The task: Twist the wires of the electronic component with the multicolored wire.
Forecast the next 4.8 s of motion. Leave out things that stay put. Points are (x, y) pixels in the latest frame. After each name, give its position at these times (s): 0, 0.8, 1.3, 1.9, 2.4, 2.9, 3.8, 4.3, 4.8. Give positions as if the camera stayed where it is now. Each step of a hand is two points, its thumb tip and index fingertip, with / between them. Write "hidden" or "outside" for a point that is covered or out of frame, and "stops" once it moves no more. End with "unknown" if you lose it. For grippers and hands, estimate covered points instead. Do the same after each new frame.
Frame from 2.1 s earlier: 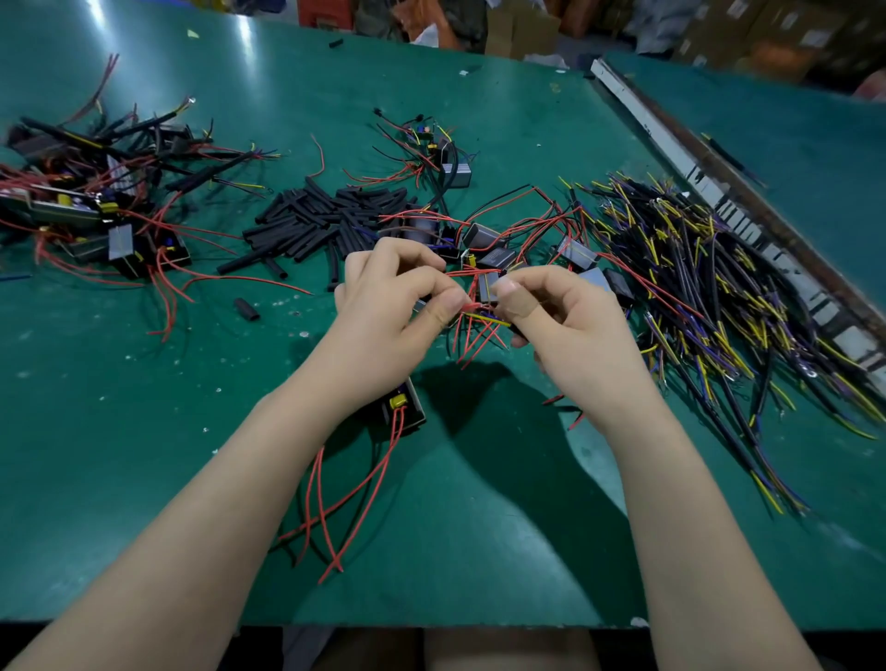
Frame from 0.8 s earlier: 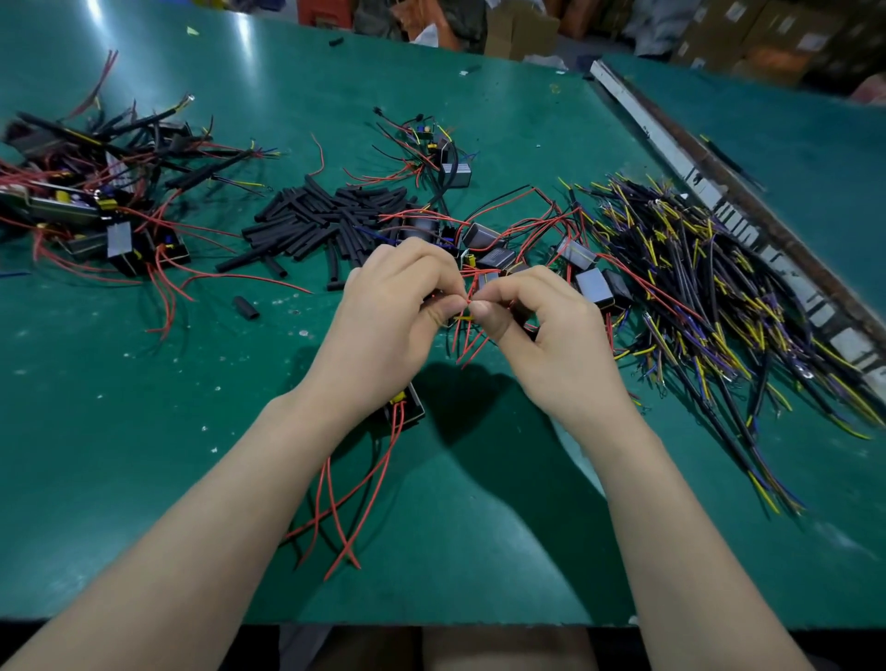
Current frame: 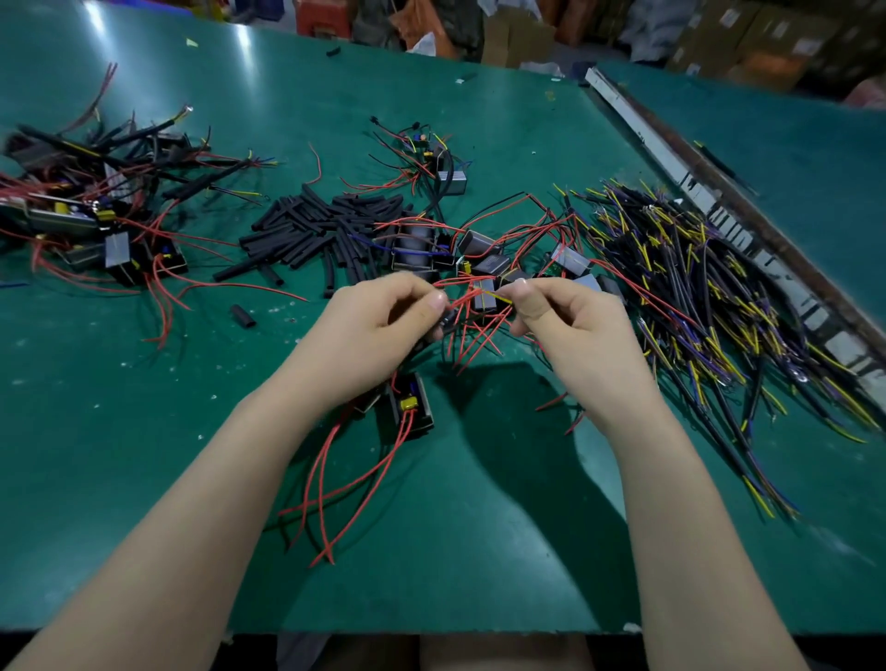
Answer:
paired black electronic modules with red wires: (403, 403) (409, 416) (420, 423) (426, 390) (380, 438) (399, 405) (407, 405) (413, 395) (413, 407)
black cable with yellow and purple wires: (534, 332) (513, 293) (509, 292) (546, 318) (533, 322) (534, 323) (543, 312) (535, 314) (527, 319)
left hand: (443, 294)/(447, 317) (436, 290)/(444, 310) (461, 346)/(459, 332) (440, 322)/(490, 286) (471, 322)/(475, 318) (453, 296)/(462, 302) (475, 317)/(480, 318) (459, 284)/(458, 279) (449, 275)/(451, 271)
right hand: (515, 278)/(498, 309) (494, 295)/(501, 282) (495, 300)/(503, 289) (504, 295)/(484, 283) (493, 300)/(465, 284) (486, 303)/(457, 281) (499, 285)/(482, 278) (482, 283)/(476, 280) (474, 284)/(468, 281)

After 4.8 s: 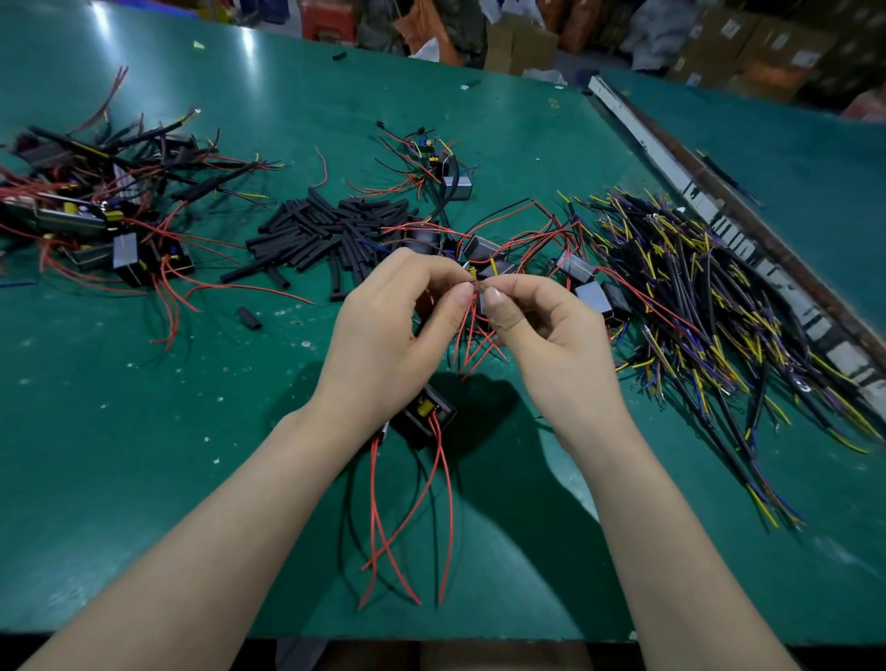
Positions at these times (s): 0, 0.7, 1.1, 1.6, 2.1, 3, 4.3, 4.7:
paired black electronic modules with red wires: (422, 412) (422, 413) (415, 413) (416, 398) (408, 416) (414, 410) (409, 430) (418, 423)
black cable with yellow and purple wires: (537, 327) (534, 322) (533, 329) (533, 325) (533, 332) (540, 327) (613, 432) (616, 427)
left hand: (459, 282)/(462, 278) (455, 284)/(460, 273) (442, 298)/(464, 287) (432, 302)/(482, 285) (469, 286)/(477, 286) (468, 279)/(473, 295) (455, 303)/(455, 301) (471, 300)/(461, 302)
right hand: (484, 291)/(478, 288) (482, 289)/(470, 291) (479, 288)/(467, 300) (482, 291)/(475, 300) (480, 296)/(478, 295) (487, 294)/(472, 274) (486, 314)/(475, 309) (489, 299)/(482, 295)

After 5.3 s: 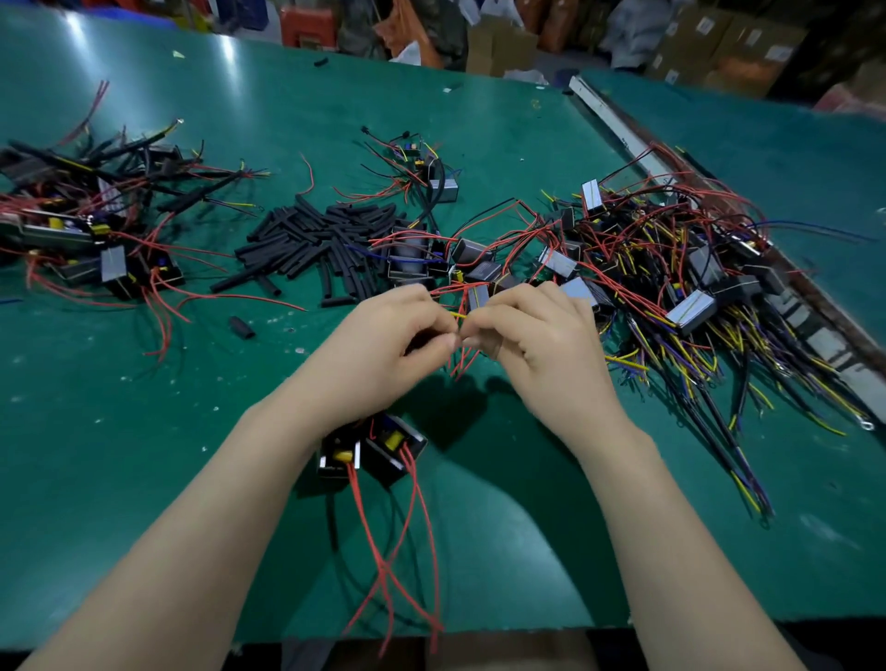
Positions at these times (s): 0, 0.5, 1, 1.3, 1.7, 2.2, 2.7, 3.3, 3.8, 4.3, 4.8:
paired black electronic modules with red wires: (377, 445) (371, 444) (381, 435) (390, 433) (388, 427) (384, 430) (379, 437) stops
black cable with yellow and purple wires: (609, 360) (521, 341) (523, 333) (513, 333) (514, 333) (507, 331) (509, 332) (510, 332) (509, 331) (510, 332) (609, 378)
left hand: (451, 338)/(452, 342) (455, 329)/(462, 336) (450, 317)/(454, 325) (451, 307)/(450, 313) (459, 302)/(464, 306) (454, 303)/(459, 317) (455, 307)/(458, 313) (455, 303)/(456, 311) (451, 299)/(458, 307) (452, 303)/(459, 308) (451, 314)/(451, 327)
right hand: (467, 326)/(463, 325) (472, 324)/(459, 321) (482, 306)/(472, 306) (467, 310)/(463, 308) (466, 323)/(462, 309) (461, 322)/(462, 306) (472, 314)/(464, 306) (472, 312)/(463, 302) (471, 310)/(462, 299) (479, 309)/(465, 299) (476, 311)/(465, 306)

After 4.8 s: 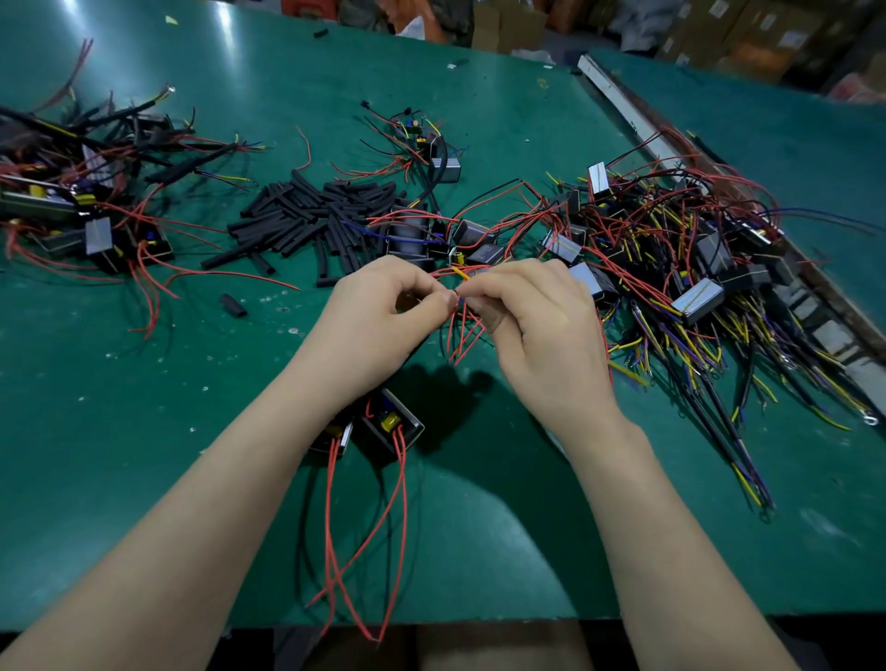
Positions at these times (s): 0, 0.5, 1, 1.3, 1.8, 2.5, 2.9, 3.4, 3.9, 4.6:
paired black electronic modules with red wires: (378, 423) (390, 416) (384, 412) (385, 414) (399, 424) (392, 433) (396, 421) (397, 418) (405, 405) (401, 406)
black cable with yellow and purple wires: (612, 365) (523, 312) (524, 315) (517, 316) (474, 280) (542, 318) (533, 320) (495, 339) (534, 310) (523, 310)
left hand: (451, 295)/(450, 309) (455, 277)/(462, 284) (455, 283)/(471, 287) (447, 284)/(462, 284) (445, 289)/(441, 289) (465, 310)/(469, 309) (451, 285)/(456, 281) (446, 285)/(449, 283) (459, 277)/(472, 265) (457, 280)/(468, 267)
right hand: (477, 293)/(465, 287) (479, 285)/(469, 277) (484, 286)/(473, 276) (479, 289)/(470, 279) (474, 291)/(468, 287) (492, 306)/(474, 299) (484, 294)/(466, 292) (467, 314)/(458, 313) (488, 276)/(475, 275) (480, 282)/(468, 275)

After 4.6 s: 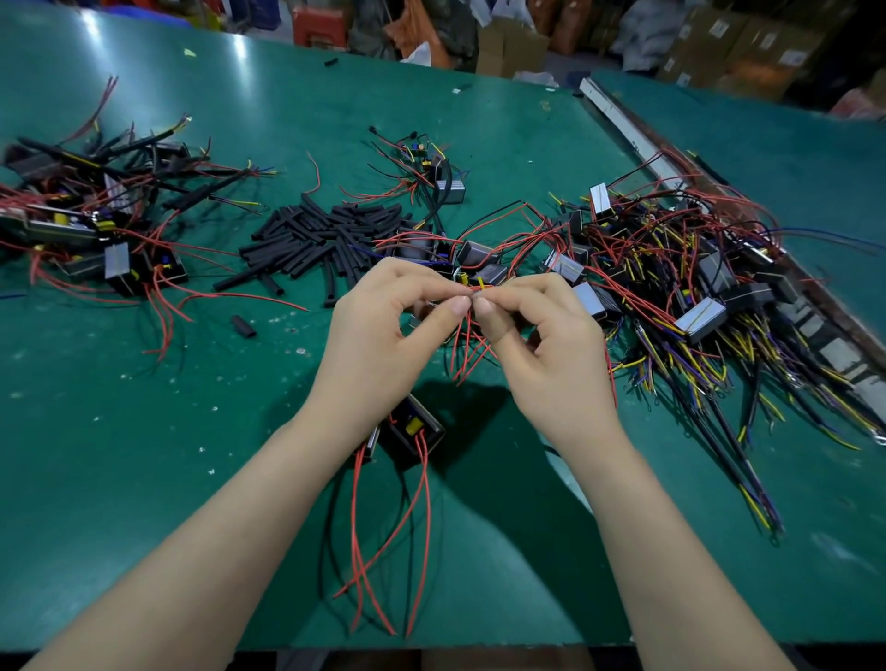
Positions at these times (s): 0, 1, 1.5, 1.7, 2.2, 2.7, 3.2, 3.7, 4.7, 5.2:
paired black electronic modules with red wires: (406, 427) (403, 430) (405, 430) (404, 429) (402, 426) (400, 436) (411, 440) (408, 446) (398, 437) (400, 438)
black cable with yellow and purple wires: (526, 332) (529, 332) (530, 332) (529, 331) (528, 332) (524, 341) (497, 318) (509, 428) (570, 441) (552, 427)
left hand: (461, 303)/(472, 290) (463, 307)/(468, 292) (461, 309)/(470, 290) (459, 308)/(471, 290) (454, 306)/(463, 301) (462, 318)/(454, 319) (450, 307)/(440, 310) (454, 301)/(466, 297) (451, 316)/(459, 314) (457, 314)/(466, 312)
right hand: (484, 304)/(472, 298) (489, 305)/(474, 303) (488, 302)/(475, 306) (488, 303)/(471, 310) (486, 304)/(471, 313) (491, 311)/(480, 312) (471, 316)/(472, 314) (476, 316)/(472, 318) (475, 320)/(470, 325) (475, 316)/(474, 317)

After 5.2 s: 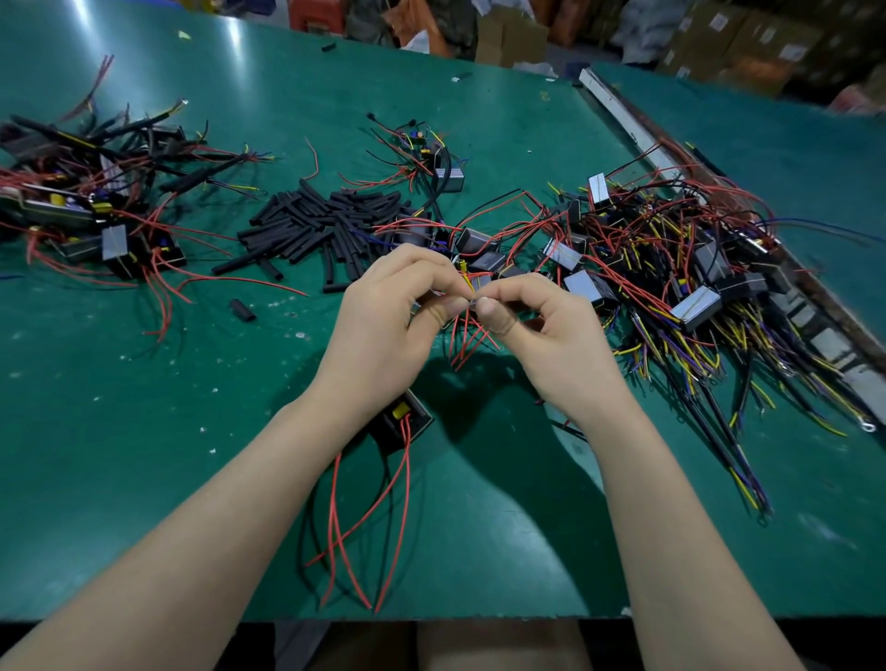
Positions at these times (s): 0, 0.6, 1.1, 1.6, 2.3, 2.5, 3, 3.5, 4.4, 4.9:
paired black electronic modules with red wires: (399, 418) (399, 416) (405, 416) (402, 415) (398, 413) (392, 411) (384, 402) (379, 373) (290, 344) (286, 358)
black cable with yellow and purple wires: (548, 407) (483, 424) (530, 396) (522, 317) (510, 311) (501, 318) (525, 404) (546, 408) (520, 414) (565, 435)
left hand: (456, 297)/(465, 294) (451, 293)/(463, 290) (458, 287)/(467, 283) (447, 280)/(450, 274) (449, 304)/(456, 293) (446, 307)/(449, 297) (452, 327)/(435, 310) (433, 315)/(428, 299) (442, 302)/(449, 290) (452, 319)/(454, 320)
right hand: (474, 299)/(473, 299) (466, 294)/(461, 314) (506, 262)/(483, 295) (479, 281)/(472, 276) (475, 287)/(473, 294) (471, 300)/(472, 306) (472, 307)/(474, 294) (475, 306)/(478, 308) (466, 314)/(461, 315) (470, 333)/(473, 334)

